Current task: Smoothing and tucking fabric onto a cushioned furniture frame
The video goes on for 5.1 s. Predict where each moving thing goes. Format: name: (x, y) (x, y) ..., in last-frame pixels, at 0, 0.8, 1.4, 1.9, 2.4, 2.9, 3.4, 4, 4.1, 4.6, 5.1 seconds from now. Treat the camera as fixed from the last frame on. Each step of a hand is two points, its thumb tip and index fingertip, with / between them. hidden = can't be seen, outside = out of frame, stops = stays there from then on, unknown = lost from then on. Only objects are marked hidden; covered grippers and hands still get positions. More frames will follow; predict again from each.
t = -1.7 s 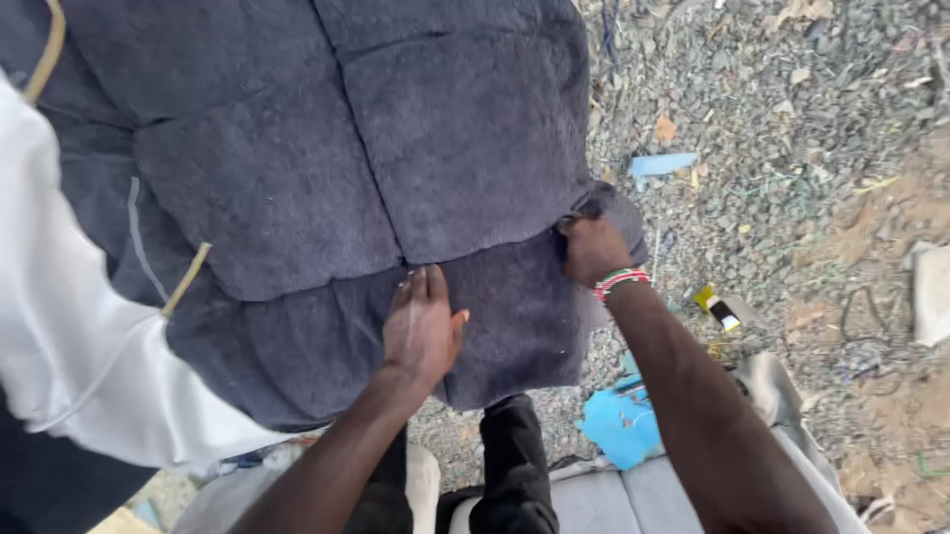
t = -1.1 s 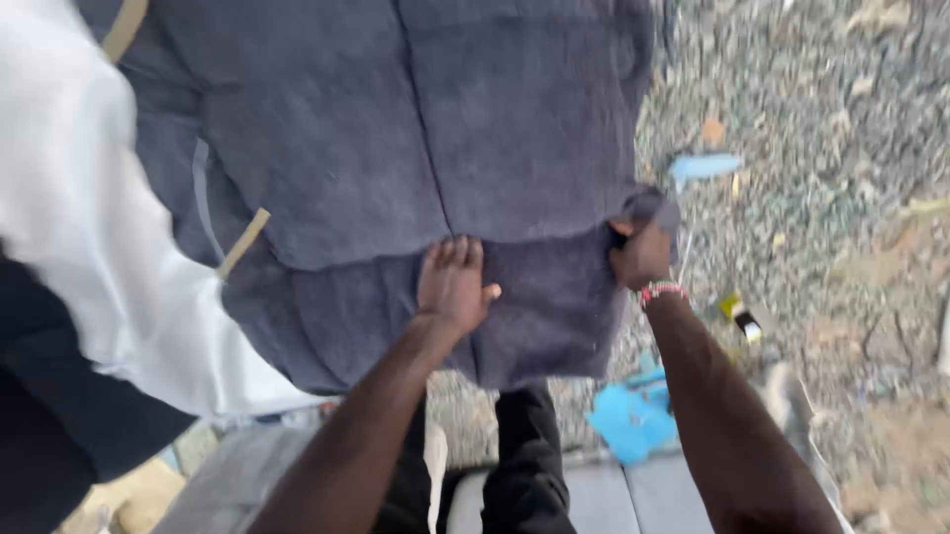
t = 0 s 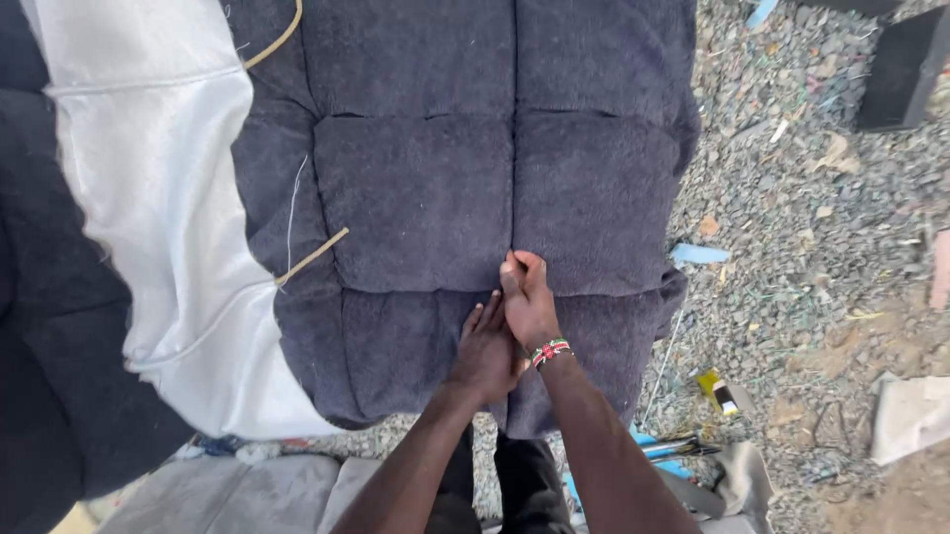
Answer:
dark grey quilted fabric cover: (475, 208) (465, 137) (471, 140) (474, 139) (448, 88) (449, 58) (451, 60) (475, 77) (477, 82) (485, 91) (480, 75)
left hand: (528, 364)/(518, 310) (559, 148)/(556, 106) (558, 192)/(547, 138) (554, 187)/(543, 135) (560, 179)/(544, 133) (561, 182)/(544, 130) (562, 186)/(544, 132) (569, 178)/(551, 126) (567, 184)/(552, 127) (572, 186)/(554, 121) (573, 181)/(560, 118)
right hand: (507, 266)/(516, 254) (580, 134)/(571, 110) (575, 183)/(565, 161) (555, 191)/(558, 134) (607, 163)/(610, 122) (598, 165)/(625, 122) (610, 164)/(643, 143) (636, 121)/(678, 89) (573, 147)/(608, 100) outside outside

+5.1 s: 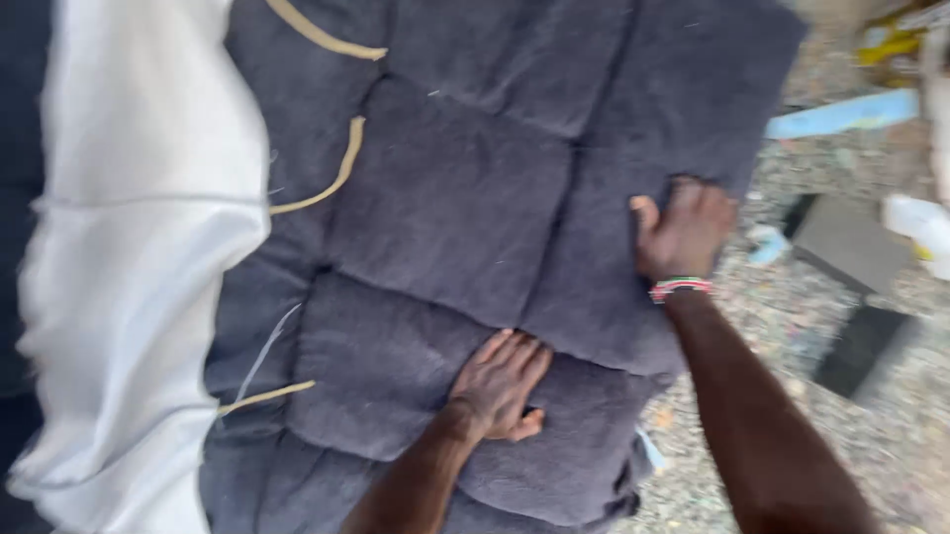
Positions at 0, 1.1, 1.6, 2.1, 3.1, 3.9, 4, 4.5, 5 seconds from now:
dark grey quilted fabric cover: (490, 282) (415, 347) (417, 369) (476, 311) (516, 297) (556, 325) (551, 333) (571, 371) (555, 372)
left hand: (542, 415)/(549, 349) (148, 455)/(127, 439) (301, 483)/(192, 445) (561, 475)/(514, 367) (567, 447)/(523, 397) (479, 350)/(488, 308) (474, 351)/(477, 298) (602, 471)/(626, 412) (573, 477)/(573, 463)
right hand: (638, 196)/(676, 187) (544, 211)/(594, 218) (486, 274)/(561, 247) (515, 501)/(579, 488) (533, 489)/(527, 499) outside outside outside (575, 500)/(584, 478)

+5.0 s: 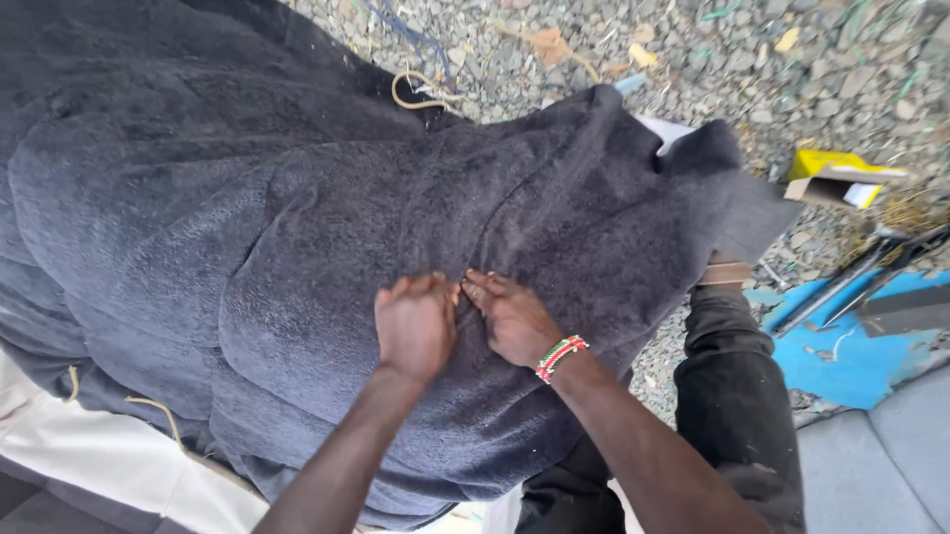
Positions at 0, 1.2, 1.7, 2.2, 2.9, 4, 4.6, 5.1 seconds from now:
dark grey quilted fabric cover: (341, 267) (244, 335) (227, 339) (227, 339) (267, 303) (285, 315) (360, 304) (378, 328)
left hand: (451, 299)/(447, 285) (334, 289)/(282, 265) (358, 381)/(367, 408) (356, 369)/(369, 394) (403, 366)/(411, 362) (394, 392)/(407, 383) (433, 392)/(442, 381) (596, 346)/(608, 351)
right hand: (477, 311)/(456, 289) (307, 309)/(297, 270) (142, 325)/(99, 267) (185, 271)/(109, 246) (268, 240)/(279, 248) (288, 216)/(281, 223) (250, 275)/(243, 289) (221, 318)/(217, 333)

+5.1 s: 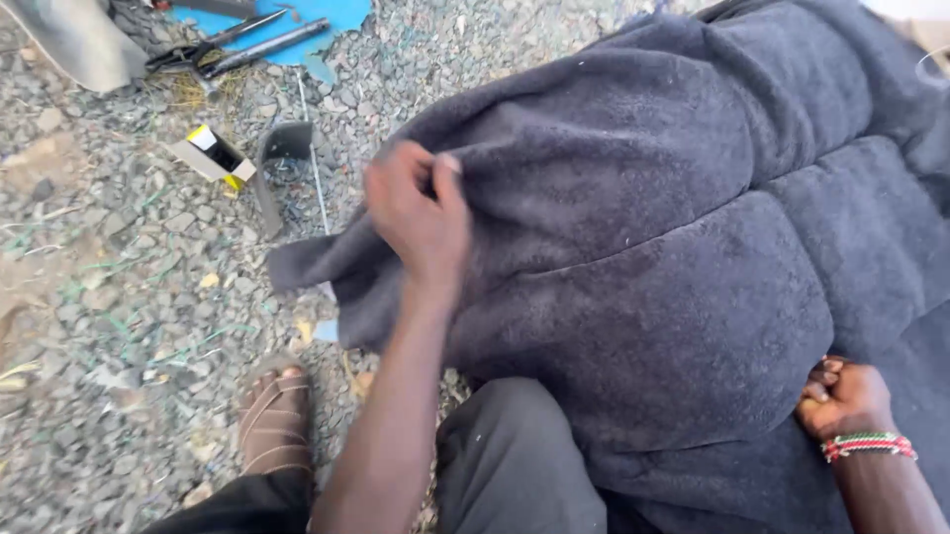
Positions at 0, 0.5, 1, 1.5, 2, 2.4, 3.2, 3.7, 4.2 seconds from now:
dark grey quilted fabric cover: (668, 267) (668, 267) (662, 236) (667, 232) (665, 241) (657, 230) (632, 232) (618, 232) (621, 227)
left hand: (452, 175)/(441, 171) (576, 278)/(571, 273) (568, 284)/(559, 280) (587, 310)/(557, 258) (612, 326)/(561, 269) (590, 324)/(539, 256) (557, 312)/(528, 282) (543, 277)/(532, 265) (505, 298)/(502, 284)
right hand: (825, 370)/(843, 362) (809, 242)/(809, 263) (735, 189)/(744, 199) (730, 192)/(741, 203) (727, 190)/(738, 201) (724, 191)/(735, 202) (732, 191)/(743, 201) (734, 189)/(747, 199) (744, 187)/(754, 200)

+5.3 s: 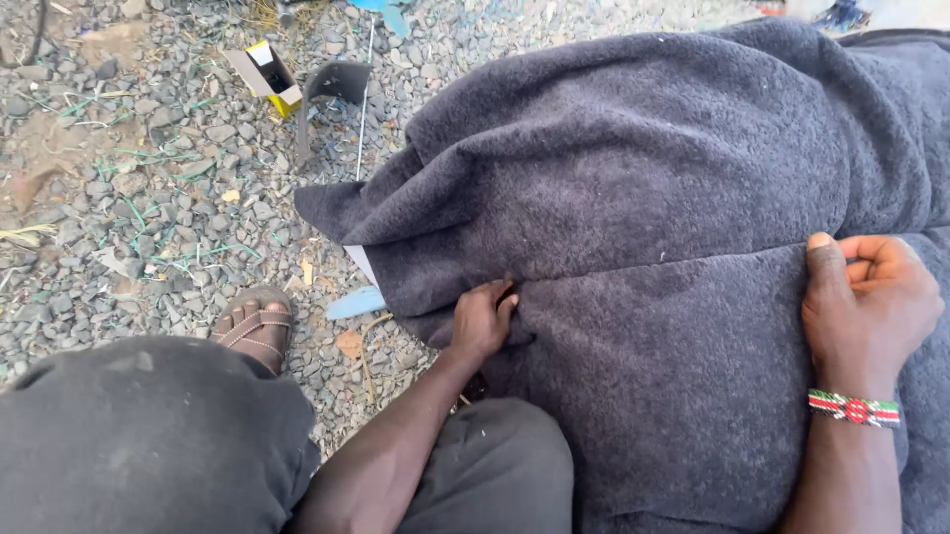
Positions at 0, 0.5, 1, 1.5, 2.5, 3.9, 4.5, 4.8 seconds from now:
dark grey quilted fabric cover: (661, 260) (654, 254) (655, 256) (649, 260) (646, 257) (682, 256) (676, 260) (697, 271)
left hand: (520, 292)/(516, 276) (517, 307)/(524, 270) (520, 306)/(518, 279) (509, 309)/(517, 293) (515, 310)/(521, 276) (554, 302)/(565, 269) (511, 284)/(508, 288) (503, 280)/(491, 306)
right hand: (824, 232)/(831, 255) (818, 233)/(831, 253) (820, 231)/(833, 251) (803, 231)/(817, 248) (806, 230)/(816, 250) (792, 233)/(803, 249) (793, 241)/(804, 260) (791, 238)/(796, 262)

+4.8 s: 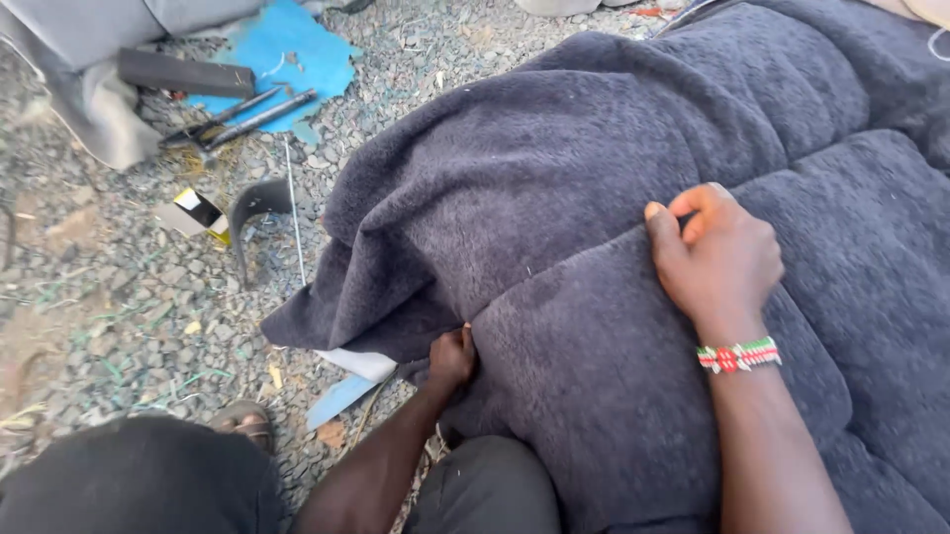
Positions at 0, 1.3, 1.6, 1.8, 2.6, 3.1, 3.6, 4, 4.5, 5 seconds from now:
dark grey quilted fabric cover: (623, 260) (581, 152) (581, 152) (581, 152) (595, 123) (607, 82) (610, 93) (612, 88) (596, 87) (599, 85)
long metal upholstery needle: (294, 211) (310, 215) (278, 44) (288, 26) (288, 26) (288, 26) (288, 26) (288, 26) (288, 26) hidden
dark grey curved scrap piece: (255, 209) (294, 214) (219, 41) (298, 94) stops
left hand: (470, 323)/(469, 350) (313, 204)/(310, 204) (301, 84)/(282, 43) (437, 118)/(427, 106) (490, 76)/(502, 70) (605, 59)/(606, 56) (601, 60)/(588, 73) (580, 59)/(589, 84) (569, 64)/(593, 76) (558, 91)/(580, 100)

